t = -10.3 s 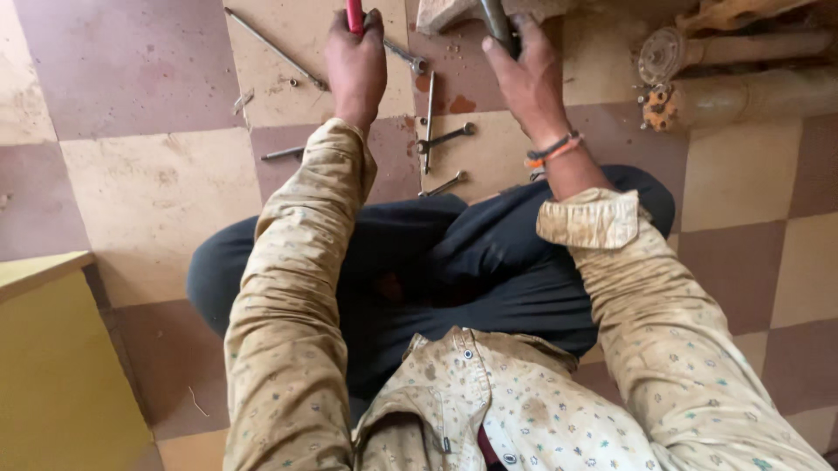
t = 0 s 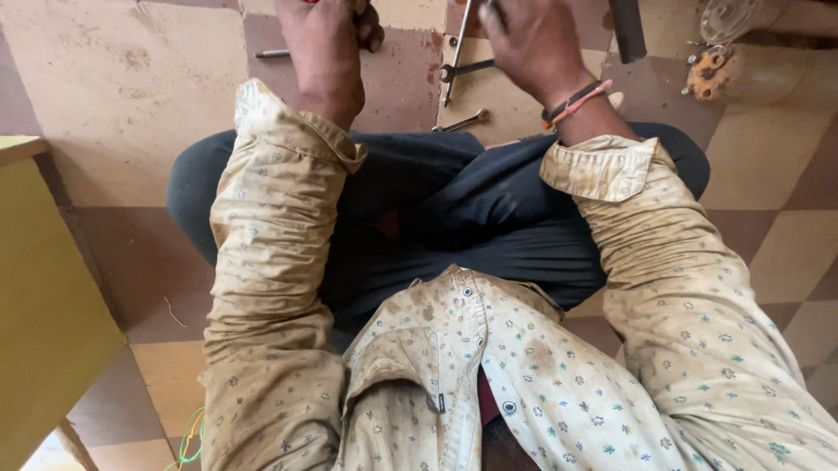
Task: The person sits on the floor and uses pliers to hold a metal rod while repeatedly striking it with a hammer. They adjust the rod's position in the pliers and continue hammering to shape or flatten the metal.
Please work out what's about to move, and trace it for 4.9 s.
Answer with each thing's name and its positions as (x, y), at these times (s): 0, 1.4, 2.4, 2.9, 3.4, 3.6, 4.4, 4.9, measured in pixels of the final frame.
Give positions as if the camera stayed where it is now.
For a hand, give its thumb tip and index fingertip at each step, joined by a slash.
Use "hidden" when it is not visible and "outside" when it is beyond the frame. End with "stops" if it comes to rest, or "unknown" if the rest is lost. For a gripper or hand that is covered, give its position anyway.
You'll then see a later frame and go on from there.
red-handled pliers: (312, 3) (522, 43) (539, 86) (530, 74) (539, 76) (544, 83) (540, 95) (542, 97)
long metal rod with nut: hidden outside (586, 14) (579, 10) (581, 5) (587, 10) (578, 16) (574, 12)
small steel wrench: (471, 67) (654, 29) (639, 78) (593, 94) (594, 106) (627, 96) (638, 109) (623, 128)
left hand: outside/(348, 5) (507, 124)/(493, 107) (530, 159)/(517, 141) (521, 148)/(511, 129) (527, 147)/(517, 133) (526, 153)/(513, 142) (523, 160)/(510, 147) (515, 162)/(505, 146)

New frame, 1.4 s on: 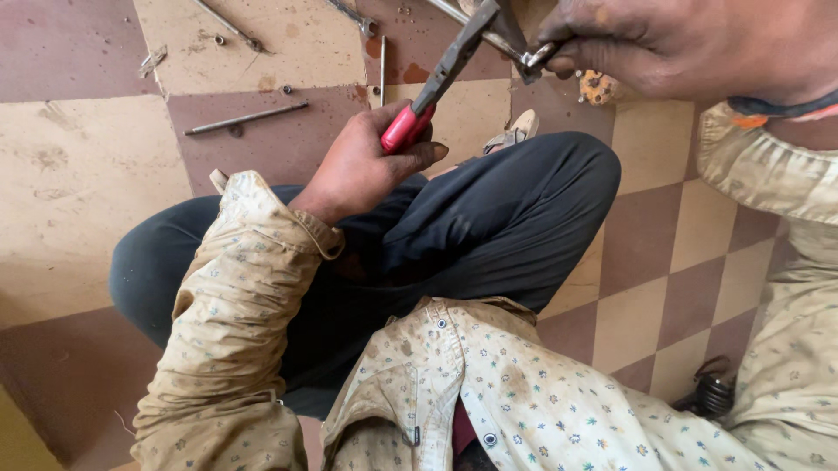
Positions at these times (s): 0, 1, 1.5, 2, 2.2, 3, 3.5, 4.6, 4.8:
red-handled pliers: (436, 84) (460, 117) (450, 109) (458, 109) (464, 114) (463, 125) (465, 127) (429, 100) (429, 98)
long metal rod with nut: (479, 29) (484, 53) (477, 50) (478, 46) (484, 49) (478, 55) (474, 53) (435, 32) (438, 34)
small steel wrench: (542, 55) (541, 96) (508, 115) (511, 125) (536, 111) (548, 121) (540, 138) (475, 146) (474, 143)
left hand: (441, 155)/(425, 142) (469, 182)/(453, 168) (458, 174)/(445, 159) (464, 172)/(452, 162) (464, 178)/(450, 170) (463, 184)/(449, 174) (456, 188)/(444, 175) (438, 174)/(441, 142) (441, 173)/(442, 138)
right hand: (566, 64)/(549, 40) (547, 113)/(544, 95) (534, 119)/(504, 120) (539, 126)/(524, 106) (544, 119)/(536, 89) (547, 136)/(543, 109) (590, 126)/(577, 114) (503, 112)/(480, 104) (503, 110)/(478, 100)

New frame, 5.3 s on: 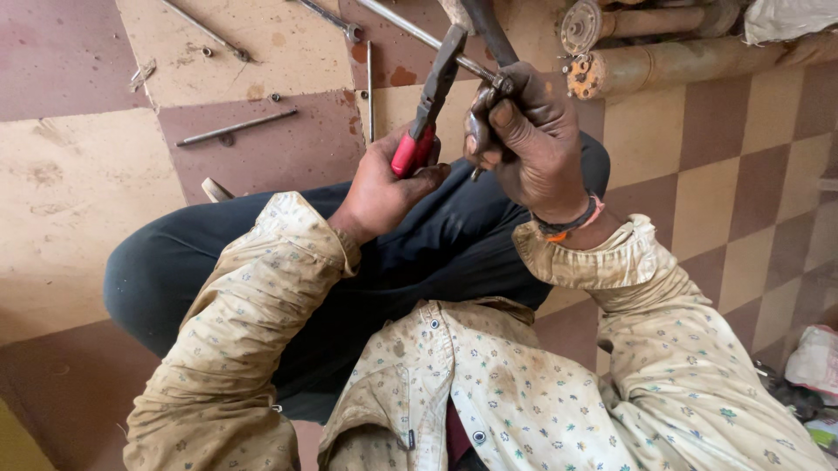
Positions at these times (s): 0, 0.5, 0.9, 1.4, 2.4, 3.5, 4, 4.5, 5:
red-handled pliers: (428, 106) (438, 114) (443, 129) (446, 144) (439, 126) (430, 120) (426, 113) (406, 107) (423, 140)
long metal rod with nut: (427, 39) (432, 47) (440, 60) (445, 73) (441, 60) (418, 66) (428, 59) (419, 54) (449, 98)
small steel wrench: (488, 128) (500, 121) (524, 115) (523, 134) (486, 159) (539, 115) (563, 119) (537, 103) (537, 161)
left hand: (445, 175)/(432, 159) (453, 183)/(439, 169) (452, 194)/(440, 180) (450, 206)/(436, 191) (436, 171)/(425, 163) (425, 159)/(420, 115) (427, 156)/(421, 119) (423, 155)/(396, 150) (426, 188)/(399, 176)
right hand: (508, 106)/(489, 110) (516, 122)/(501, 109) (525, 133)/(521, 99) (521, 146)/(518, 127) (507, 152)/(488, 129) (510, 96)/(518, 92) (530, 104)/(534, 101) (519, 122)/(527, 83) (562, 155)/(547, 144)

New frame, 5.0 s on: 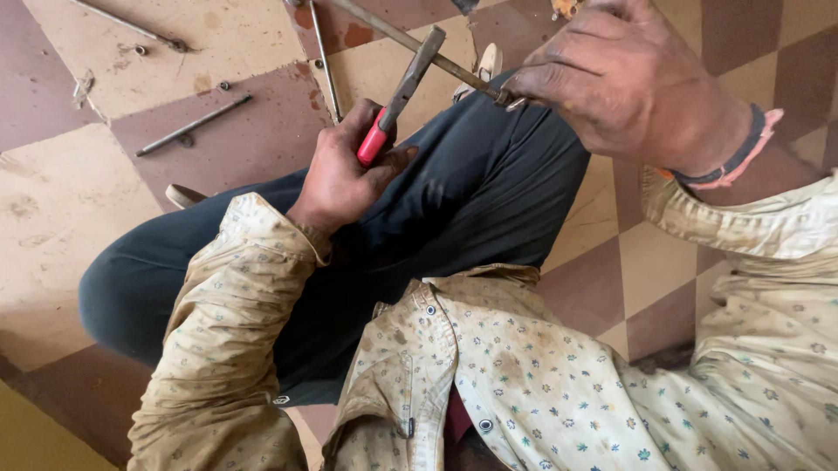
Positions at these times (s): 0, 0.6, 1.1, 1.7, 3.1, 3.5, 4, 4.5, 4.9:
red-handled pliers: (398, 101) (454, 154) (475, 215) (483, 241) (479, 232) (478, 228) (489, 248) (484, 241) (417, 177)
long metal rod with nut: (416, 47) (470, 105) (493, 175) (506, 201) (517, 212) (521, 212) (517, 219) (501, 207) (401, 128)
small steel wrench: (519, 103) (563, 120) (566, 188) (572, 255) (573, 255) (574, 260) (576, 267) (562, 289) (509, 179)
left hand: (409, 152)/(379, 144) (461, 216)/(446, 206) (468, 257)/(452, 246) (468, 271)/(452, 258) (465, 264)/(449, 254) (462, 255)/(445, 245) (463, 267)/(456, 246) (459, 264)/(451, 240) (427, 210)/(415, 201)
right hand: (547, 92)/(525, 82) (626, 109)/(561, 99) (627, 188)/(568, 171) (603, 257)/(576, 242) (584, 249)/(559, 243) (587, 242)/(585, 235) (582, 278)/(592, 282) (558, 270)/(560, 283) (503, 193)/(502, 182)

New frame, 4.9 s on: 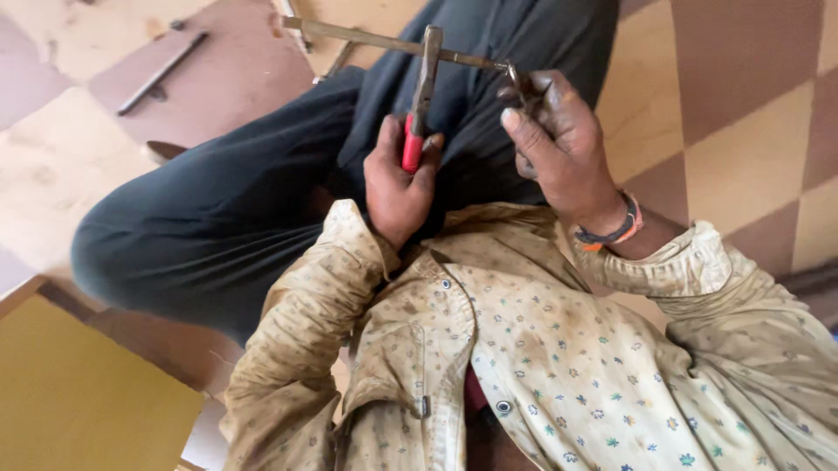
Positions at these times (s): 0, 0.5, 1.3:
red-handled pliers: (422, 102) (338, 72) (358, 66)
long metal rod with nut: (395, 44) (297, 44) (312, 36)
small steel wrench: (524, 92) outside outside
left hand: (436, 141)/(423, 131) (351, 52)/(372, 65) (305, 57)/(291, 54)
right hand: (515, 111)/(516, 97) outside (330, 66)/(348, 51)

